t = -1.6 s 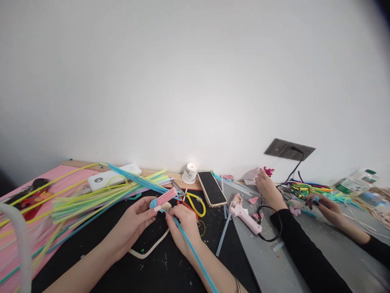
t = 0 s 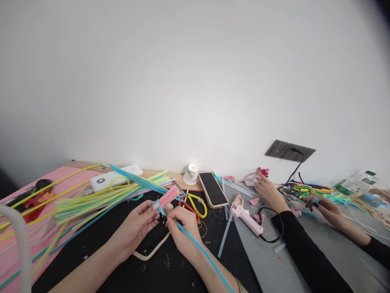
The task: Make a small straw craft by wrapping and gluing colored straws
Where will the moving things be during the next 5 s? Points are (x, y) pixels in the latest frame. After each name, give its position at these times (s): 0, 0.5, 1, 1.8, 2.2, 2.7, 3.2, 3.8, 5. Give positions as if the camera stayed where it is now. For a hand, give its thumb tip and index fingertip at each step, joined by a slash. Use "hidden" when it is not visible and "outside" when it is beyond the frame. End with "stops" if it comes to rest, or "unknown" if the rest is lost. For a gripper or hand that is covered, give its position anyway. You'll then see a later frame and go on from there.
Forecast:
pink straw bundle wrapped with a blue straw: (167, 199) (167, 200) (168, 201) (170, 211) (170, 212) (173, 208) (175, 206) (173, 208) (173, 208)
left hand: (160, 204)/(158, 208) (160, 204)/(158, 209) (159, 203)/(162, 208) (163, 207)/(165, 215) (164, 206)/(165, 217) (163, 203)/(170, 218) (168, 215)/(169, 204) (168, 217)/(167, 207) (167, 214)/(163, 206)
right hand: (170, 218)/(167, 227) (170, 218)/(166, 226) (167, 217)/(169, 219) (163, 223)/(167, 207) (162, 223)/(166, 208) (166, 217)/(170, 210) (170, 212)/(171, 208) (168, 214)/(169, 209) (167, 215)/(167, 210)

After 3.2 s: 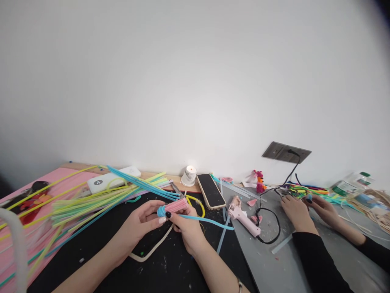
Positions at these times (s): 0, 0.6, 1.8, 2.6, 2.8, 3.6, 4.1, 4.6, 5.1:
pink straw bundle wrapped with a blue straw: (172, 208) (171, 209) (170, 210) (168, 207) (167, 205) (164, 203) (163, 203) (163, 203) (165, 206)
left hand: (165, 216)/(166, 205) (165, 219)/(164, 208) (164, 215)/(160, 208) (162, 214)/(158, 209) (161, 212)/(155, 207) (158, 207)/(154, 204) (158, 205)/(154, 204) (158, 209)/(153, 205) (160, 211)/(155, 208)
right hand: (167, 213)/(168, 209) (165, 215)/(166, 211) (164, 216)/(164, 211) (167, 211)/(167, 209) (172, 207)/(173, 213) (166, 220)/(165, 229) (164, 225)/(159, 213) (160, 226)/(148, 228) (162, 224)/(153, 221)

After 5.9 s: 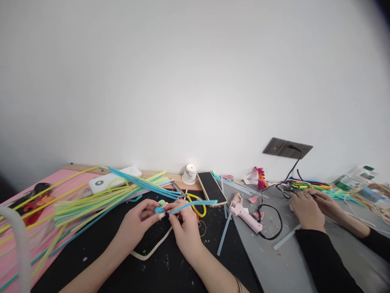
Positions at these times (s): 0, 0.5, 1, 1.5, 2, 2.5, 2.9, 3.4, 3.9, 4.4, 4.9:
pink straw bundle wrapped with a blue straw: (168, 208) (168, 208) (169, 213) (171, 219) (175, 222) (173, 213) (171, 207) (169, 204) (168, 203) (169, 208) (167, 209)
pink hot glue gun: (243, 212) (243, 212) (243, 212) (243, 212) (243, 212) (243, 212) (240, 208) (239, 208) (246, 186) (201, 204) (197, 209)
left hand: (163, 213)/(159, 209) (164, 215)/(162, 208) (163, 218)/(164, 213) (166, 224)/(170, 222) (168, 227)/(174, 226) (166, 219)/(166, 214) (163, 215)/(161, 208) (162, 212)/(159, 204) (160, 210)/(157, 203) (162, 214)/(160, 207) (162, 215)/(160, 207)
right hand: (172, 215)/(166, 216) (177, 211)/(171, 213) (179, 211)/(174, 213) (177, 206)/(179, 212) (182, 199)/(184, 207) (205, 191)/(203, 188) (241, 213)/(243, 203) (241, 216)/(243, 206) (239, 191)/(239, 192) (194, 215)/(193, 209) (189, 219)/(186, 208)

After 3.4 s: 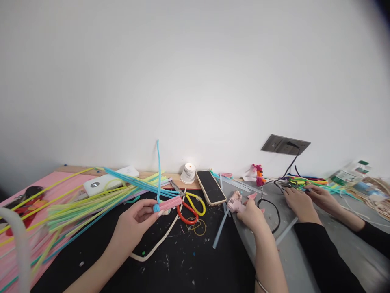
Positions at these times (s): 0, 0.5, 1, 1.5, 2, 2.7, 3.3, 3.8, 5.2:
pink hot glue gun: (238, 206) (245, 184) (200, 204) (195, 209) (190, 212) (189, 213) (190, 212) hidden (190, 213)
left hand: (161, 213)/(157, 205) (159, 211)/(155, 204) (160, 215)/(159, 208) (160, 215)/(159, 208) (163, 217)/(161, 211) (161, 216)/(160, 209) (163, 218)/(163, 212) stops
right hand: (241, 213)/(242, 203) (238, 189)/(238, 189) (194, 215)/(192, 209) (189, 219)/(185, 207) (187, 222)/(181, 218) (189, 224)/(183, 221) (188, 222)/(182, 218) unknown

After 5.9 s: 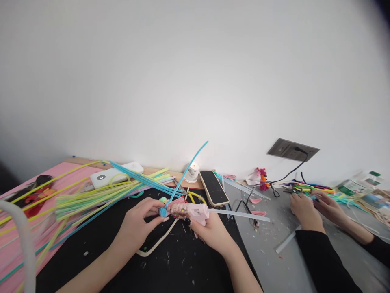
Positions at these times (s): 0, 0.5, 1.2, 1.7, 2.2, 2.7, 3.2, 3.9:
pink straw bundle wrapped with a blue straw: (169, 208) (170, 204) (172, 202) (172, 200) (172, 200) (172, 199) (172, 202) (172, 205)
left hand: (165, 216)/(165, 209) (163, 214)/(162, 206) (166, 211)/(164, 202) (166, 209)/(163, 202) (166, 208)/(164, 202) (164, 206)/(163, 201) (166, 210)/(163, 204) (166, 214)/(165, 207)

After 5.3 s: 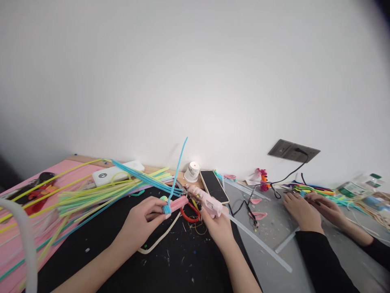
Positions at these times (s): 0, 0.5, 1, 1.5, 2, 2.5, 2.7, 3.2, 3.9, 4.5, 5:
pink straw bundle wrapped with a blue straw: (175, 205) (173, 199) (174, 200) (174, 203) (172, 202) (171, 198) (170, 197) (170, 196) (170, 194) (172, 197) (174, 203)
pink hot glue gun: (208, 202) (234, 194) (239, 209) stops
left hand: (167, 214)/(167, 207) (165, 208)/(163, 201) (164, 210)/(164, 201) (166, 212)/(169, 205) (165, 210)/(168, 205) (165, 205)/(163, 199) (164, 205)/(162, 199) (161, 203)/(162, 198) (159, 202)/(160, 198) (160, 205)/(163, 200) (163, 207)/(168, 208)
right hand: (203, 205)/(198, 198) (234, 200)/(236, 195) (245, 216)/(244, 204) (190, 198)/(189, 188) (182, 198)/(181, 208) (186, 208)/(176, 219) (183, 211)/(174, 220) (181, 213)/(172, 221) (179, 206)/(171, 215) (180, 207)/(180, 207) (180, 210)/(179, 206)

